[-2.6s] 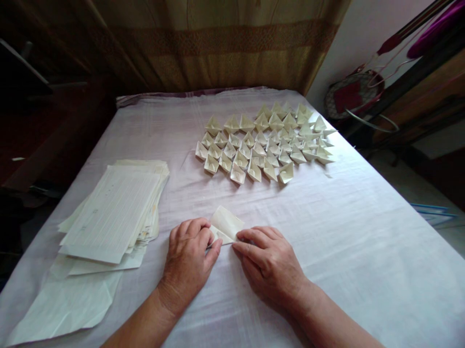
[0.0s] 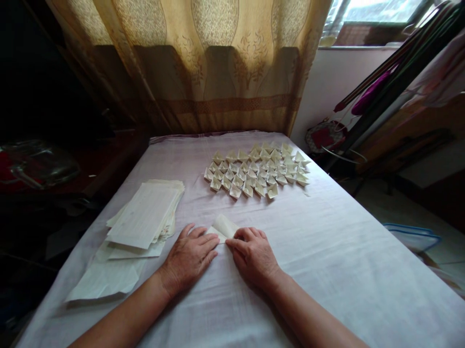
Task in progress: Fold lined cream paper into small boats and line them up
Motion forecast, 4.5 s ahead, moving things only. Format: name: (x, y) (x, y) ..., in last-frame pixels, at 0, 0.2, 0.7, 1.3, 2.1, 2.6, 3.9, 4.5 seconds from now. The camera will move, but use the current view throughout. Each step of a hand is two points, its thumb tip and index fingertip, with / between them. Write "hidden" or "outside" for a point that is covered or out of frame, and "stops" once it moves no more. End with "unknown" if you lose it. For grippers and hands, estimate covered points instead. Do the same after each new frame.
folded cream paper: (223, 230) (224, 230) (218, 239) (215, 240) stops
left hand: (216, 251)/(223, 241) (223, 244)/(222, 239) (208, 246)/(213, 248) (205, 263)/(218, 254) (204, 264)/(216, 257) (203, 264)/(216, 256) (205, 265)/(219, 257) (207, 258)/(221, 256)
right hand: (234, 248)/(226, 245) (236, 245)/(227, 238) (227, 250)/(223, 250) (223, 246)/(224, 248) (218, 256)/(219, 261) (223, 243)/(226, 246) stops

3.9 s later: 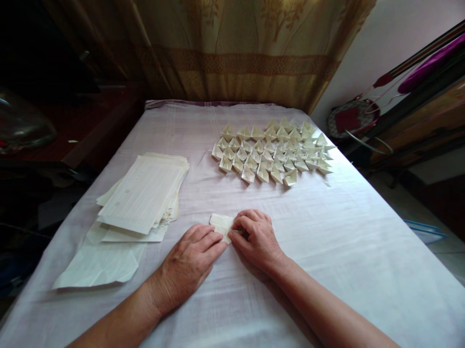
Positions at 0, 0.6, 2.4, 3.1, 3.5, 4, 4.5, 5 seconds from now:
folded cream paper: (223, 228) (223, 229) (226, 231) (229, 229) (230, 228) (225, 242) (227, 239) (221, 242)
left hand: (212, 255)/(228, 246) (216, 248)/(231, 247) (213, 249)/(220, 254) (229, 250)/(229, 241) (226, 240)/(228, 242) (211, 243)/(218, 249) (215, 250)/(224, 240) (215, 257)/(222, 237)
right hand: (232, 231)/(233, 232) (231, 232)/(232, 234) (231, 253)/(224, 249) (243, 243)/(235, 239) (248, 237)/(241, 235) (241, 225)/(228, 223) (241, 232)/(231, 230) (236, 234)/(228, 231)

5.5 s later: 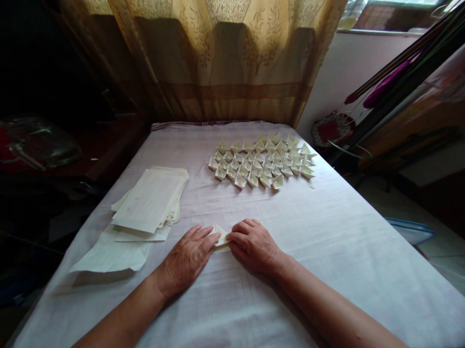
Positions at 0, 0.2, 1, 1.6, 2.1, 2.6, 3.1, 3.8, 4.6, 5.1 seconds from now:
folded cream paper: (221, 238) (220, 239) (217, 239) (215, 239) (215, 239) (217, 238) (222, 238) (222, 222) (219, 242) (223, 237)
left hand: (208, 247)/(220, 236) (205, 247)/(217, 239) (205, 237)/(208, 231) (201, 238)/(208, 241) (196, 240)/(207, 240) (200, 236)/(206, 240) (218, 234)/(220, 229) (221, 219)/(219, 223) (207, 253)/(212, 252) (211, 241)/(207, 245)
right hand: (232, 242)/(227, 241) (231, 240)/(227, 241) (229, 231)/(233, 237) (230, 230)/(228, 233) (226, 231)/(227, 232) (233, 230)/(227, 231) (235, 228)/(227, 227) (234, 225)/(226, 227) (229, 248)/(223, 247) (235, 233)/(237, 240)

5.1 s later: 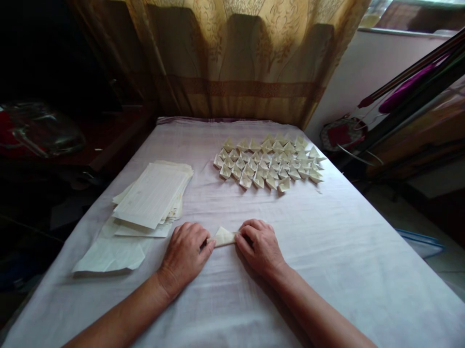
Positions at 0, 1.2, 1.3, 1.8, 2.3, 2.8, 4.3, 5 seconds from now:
folded cream paper: (225, 238) (223, 237) (223, 236) (221, 239) (226, 237) (230, 233) (230, 225) (228, 232)
left hand: (212, 241)/(208, 246) (217, 244)/(214, 242) (215, 244)/(213, 242) (201, 244)/(203, 246) (212, 248)/(216, 244) (214, 234)/(216, 234) (226, 227)/(226, 224) (230, 229)/(224, 234)
right hand: (237, 235)/(239, 242) (224, 238)/(232, 236) (228, 238)/(233, 236) (243, 237)/(238, 235) (243, 236)/(240, 237) (243, 235)/(241, 224) (244, 228)/(237, 230) (241, 233)/(237, 240)

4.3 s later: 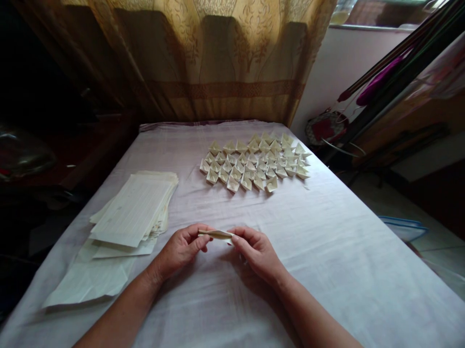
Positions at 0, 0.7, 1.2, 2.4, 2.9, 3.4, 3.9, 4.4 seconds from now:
folded cream paper: (217, 235) (216, 242) (214, 246) (219, 226) stops
left hand: (212, 238)/(214, 233) (215, 240)/(212, 244) (213, 240)/(210, 236) (217, 250)/(225, 247) (224, 249)/(221, 247) (214, 241)/(216, 245) (209, 242)/(215, 242) (213, 241)/(216, 240)
right hand: (231, 237)/(226, 239) (229, 241)/(226, 249) (227, 245)/(222, 243) (231, 248)/(223, 243) (225, 242)/(219, 238) (222, 242)/(221, 240) (226, 240)/(223, 240) (230, 235)/(225, 232)

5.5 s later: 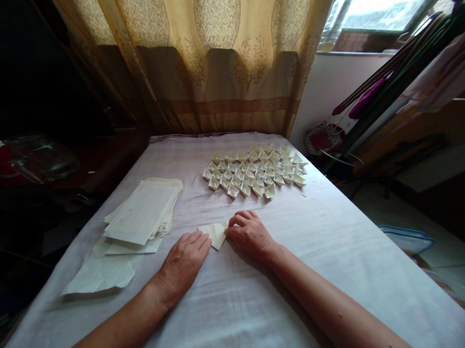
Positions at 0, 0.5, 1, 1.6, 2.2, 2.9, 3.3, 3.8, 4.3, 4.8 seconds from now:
left hand: (203, 247)/(212, 243) (204, 254)/(211, 243) (205, 256)/(213, 243) (223, 262)/(227, 241) (222, 258)/(227, 241) (223, 257)/(226, 237) (218, 262)/(219, 244) (203, 262)/(204, 243) (207, 258)/(206, 240) (197, 252)/(200, 238)
right hand: (226, 233)/(226, 236) (230, 239)/(229, 240) (234, 239)/(228, 241) (237, 236)/(228, 237) (236, 234)/(228, 222) (235, 238)/(225, 231) (232, 240)/(223, 238) (230, 235)/(224, 237) (228, 238)/(220, 237) (229, 243)/(218, 241)

